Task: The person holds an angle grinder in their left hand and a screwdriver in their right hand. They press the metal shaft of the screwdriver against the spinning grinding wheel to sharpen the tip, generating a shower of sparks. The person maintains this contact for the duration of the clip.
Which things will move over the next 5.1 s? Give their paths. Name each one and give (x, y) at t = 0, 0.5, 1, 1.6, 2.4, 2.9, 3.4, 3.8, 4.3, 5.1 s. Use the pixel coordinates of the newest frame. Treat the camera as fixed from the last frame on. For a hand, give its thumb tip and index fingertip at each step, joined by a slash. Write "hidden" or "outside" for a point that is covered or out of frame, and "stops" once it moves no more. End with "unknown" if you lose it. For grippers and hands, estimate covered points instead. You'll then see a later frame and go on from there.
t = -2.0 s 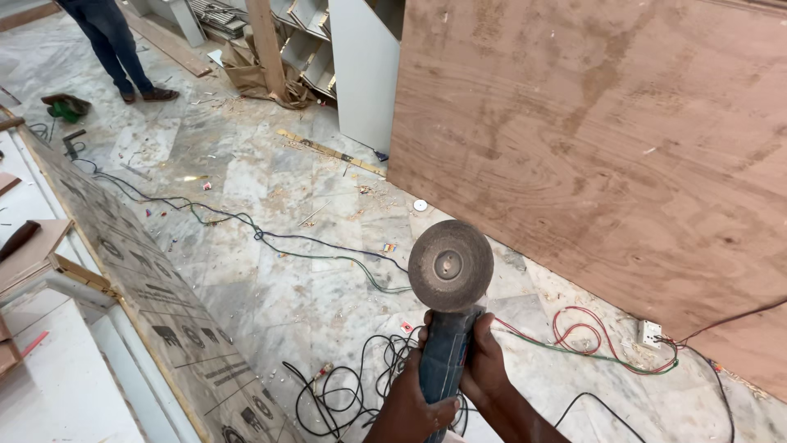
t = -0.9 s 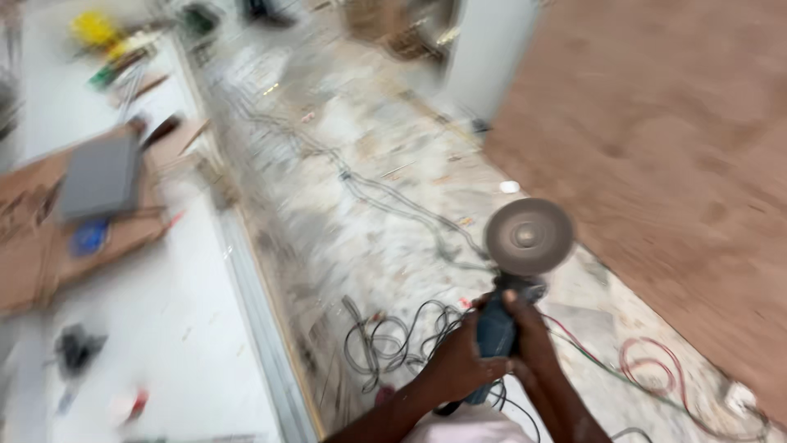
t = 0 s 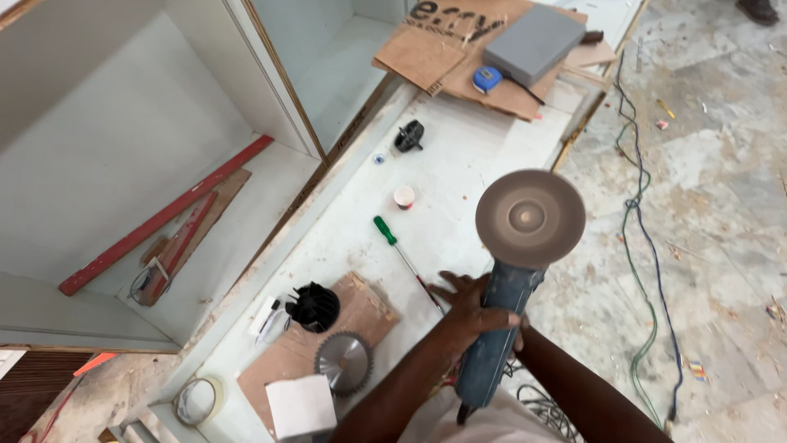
blue angle grinder: (509, 289) (457, 320) (517, 339) (570, 385) (556, 382) (548, 392) (550, 395) (552, 395) stops
green-handled screwdriver: (409, 263) (390, 313) (565, 377) (595, 425) outside outside outside outside outside outside
left hand: (514, 320)/(518, 283) (469, 350)/(457, 304) (521, 363)/(533, 337) (589, 407)/(584, 410) (560, 402)/(561, 394) (547, 417)/(547, 404) (549, 418)/(554, 401) stops
right hand: (436, 346)/(418, 289) (399, 333)/(384, 328) (560, 344)/(549, 331) (622, 401)/(578, 402) outside outside outside outside stops

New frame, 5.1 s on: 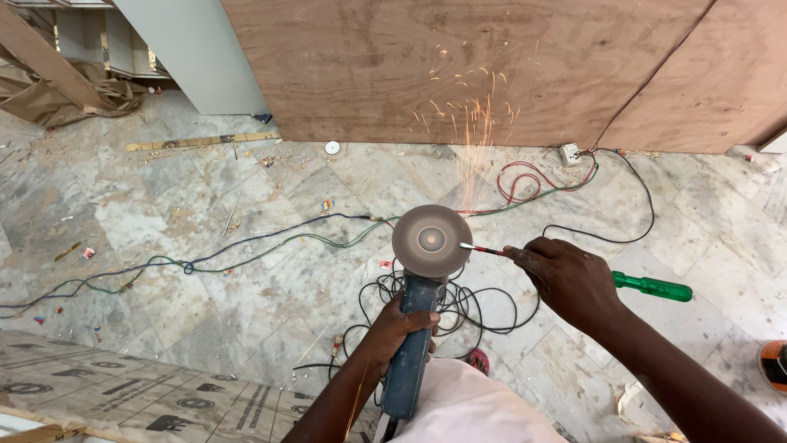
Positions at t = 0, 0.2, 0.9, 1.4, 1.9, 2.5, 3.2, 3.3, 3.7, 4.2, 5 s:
green-handled screwdriver: (573, 268) (576, 269) (580, 268) (581, 269) (582, 289) (570, 275) (575, 263) (574, 263) (570, 266) stops
right hand: (524, 265)/(505, 250) (526, 266)/(507, 251) (530, 266)/(509, 250) (533, 267)/(512, 249) (560, 272)/(542, 268) (530, 271)/(525, 256) (524, 262)/(513, 249) (525, 264)/(513, 251) (525, 265)/(511, 253) (523, 267)/(512, 253) (523, 272)/(513, 260)

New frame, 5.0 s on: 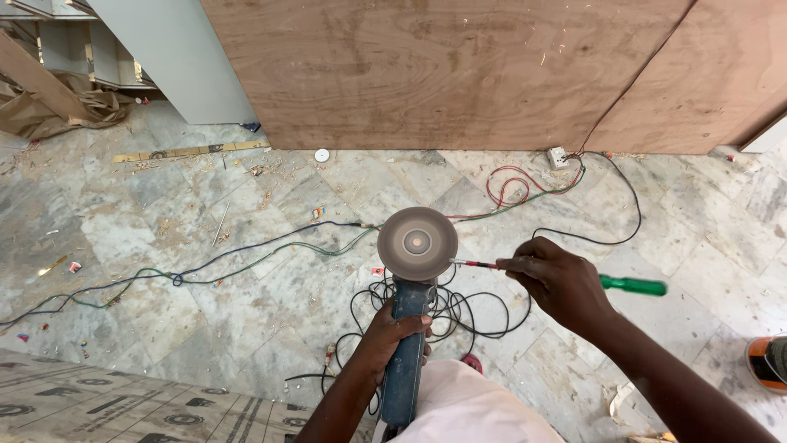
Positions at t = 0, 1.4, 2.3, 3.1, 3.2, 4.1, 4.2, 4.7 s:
right hand: (511, 276)/(502, 264) (516, 267)/(503, 254) (515, 272)/(502, 260) (516, 271)/(502, 258) (515, 271)/(502, 257) (528, 271)/(519, 258) (528, 268)/(518, 250) (526, 265)/(506, 247)

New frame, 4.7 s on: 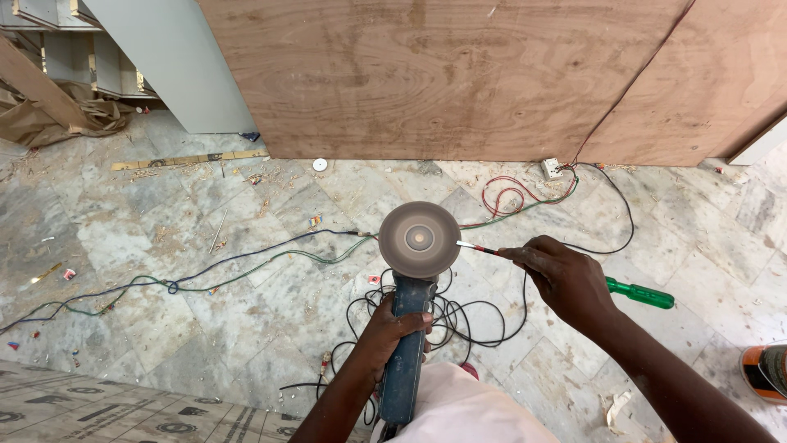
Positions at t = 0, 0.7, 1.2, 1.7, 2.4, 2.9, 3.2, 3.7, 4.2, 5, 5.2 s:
green-handled screwdriver: (564, 272) (565, 271) (567, 273) (565, 275) (569, 275) (571, 273) (570, 272) (558, 284) (555, 292) (566, 270) (566, 270)
right hand: (521, 266)/(502, 249) (527, 269)/(500, 253) (528, 267)/(501, 254) (527, 269)/(500, 253) (528, 272)/(500, 257) (524, 271)/(500, 255) (524, 269)/(501, 253) (553, 263)/(537, 261) (549, 262)/(531, 262) (514, 265)/(508, 254) (514, 266)/(507, 254)

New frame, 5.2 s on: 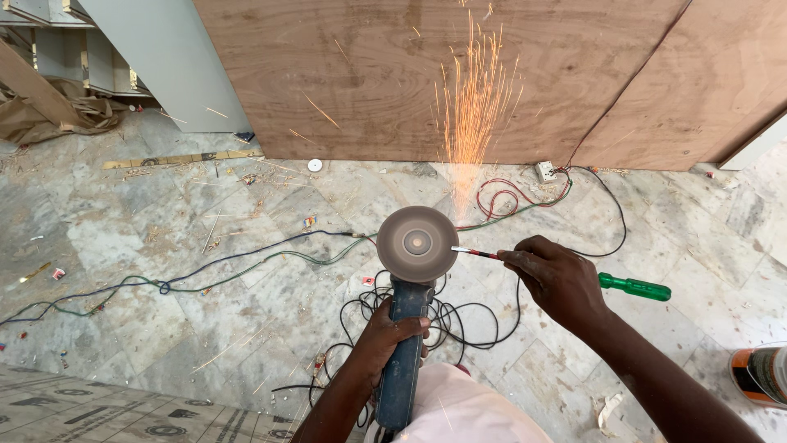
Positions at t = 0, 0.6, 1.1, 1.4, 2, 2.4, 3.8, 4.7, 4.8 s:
green-handled screwdriver: (559, 271) (557, 271) (559, 272) (563, 272) (561, 269) (559, 269) (559, 298) (554, 275) (556, 275)
right hand: (508, 267)/(501, 255) (506, 266)/(500, 253) (508, 269)/(499, 255) (512, 269)/(501, 256) (508, 266)/(499, 254) (507, 266)/(498, 255) (538, 271)/(519, 269) (505, 268)/(499, 257) (506, 269)/(499, 257)

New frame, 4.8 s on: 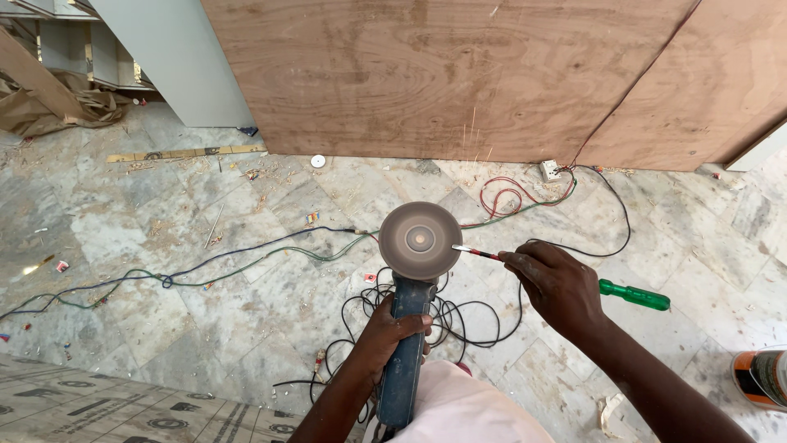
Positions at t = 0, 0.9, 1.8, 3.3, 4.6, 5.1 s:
green-handled screwdriver: (559, 274) (562, 275) (559, 270) (569, 292) (549, 264) (550, 262)
left hand: (429, 319)/(421, 303) (427, 320)/(418, 305) (431, 319)/(419, 306) (414, 313)/(406, 300) (425, 316)/(413, 300) (425, 317)/(415, 302)
right hand: (510, 268)/(503, 256) (510, 270)/(501, 257) (506, 265)/(495, 252) (551, 267)/(533, 265) (498, 260)/(489, 249) (499, 259)/(489, 248)

